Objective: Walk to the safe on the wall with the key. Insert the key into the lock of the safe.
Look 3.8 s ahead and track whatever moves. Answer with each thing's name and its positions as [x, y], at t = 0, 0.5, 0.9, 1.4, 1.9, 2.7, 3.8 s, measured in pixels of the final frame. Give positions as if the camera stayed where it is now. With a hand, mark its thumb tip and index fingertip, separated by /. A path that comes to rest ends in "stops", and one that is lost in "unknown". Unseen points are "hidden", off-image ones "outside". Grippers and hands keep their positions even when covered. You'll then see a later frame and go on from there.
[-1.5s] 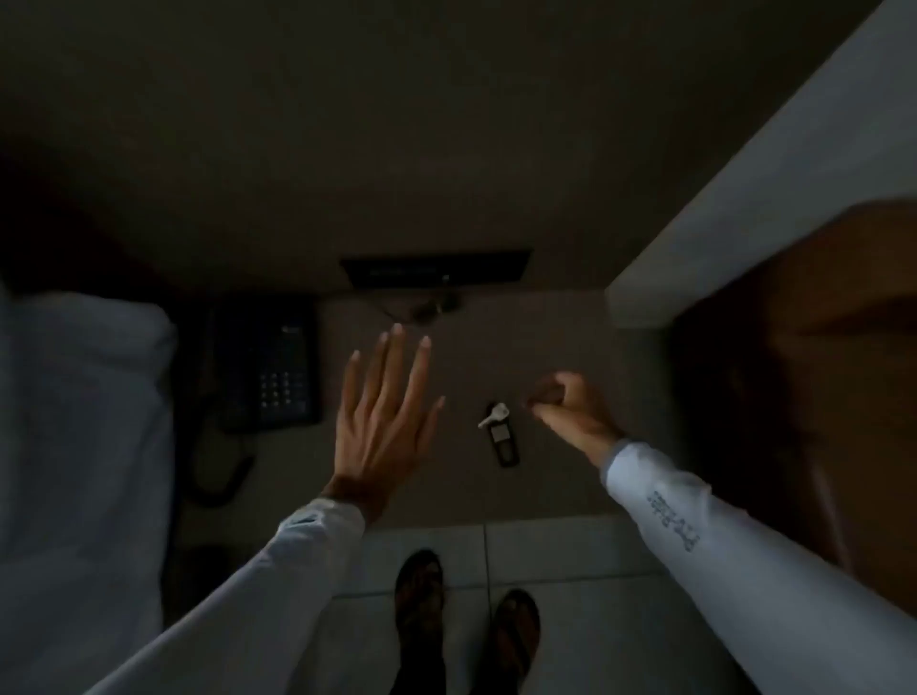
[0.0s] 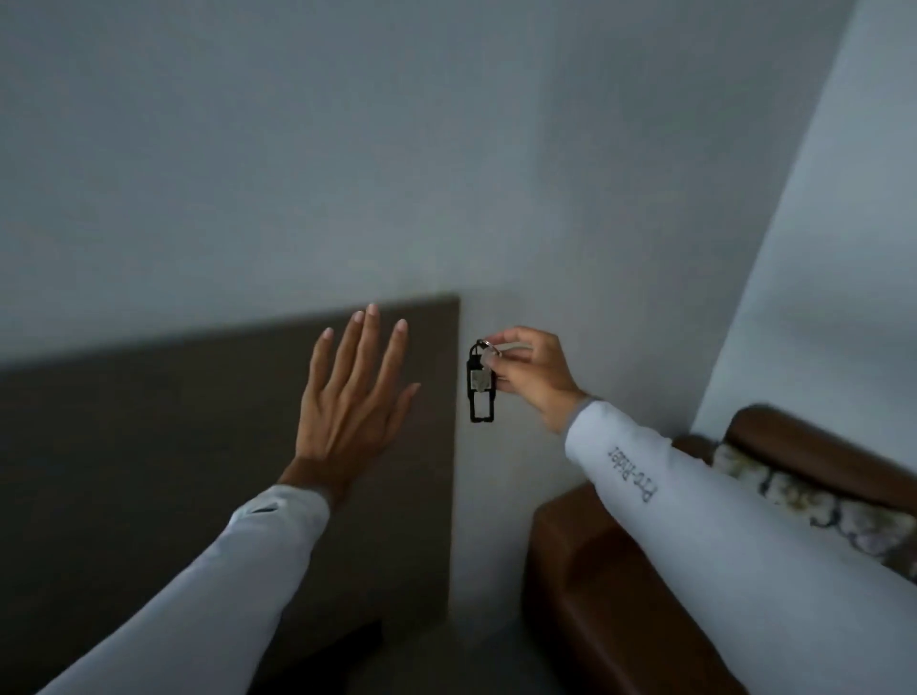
key with black fob: [481, 381] outside hidden hidden hidden hidden hidden
left hand: [410, 380]/[392, 325] [784, 143]/[776, 34] outside unknown
right hand: [485, 363]/[485, 350] outside unknown

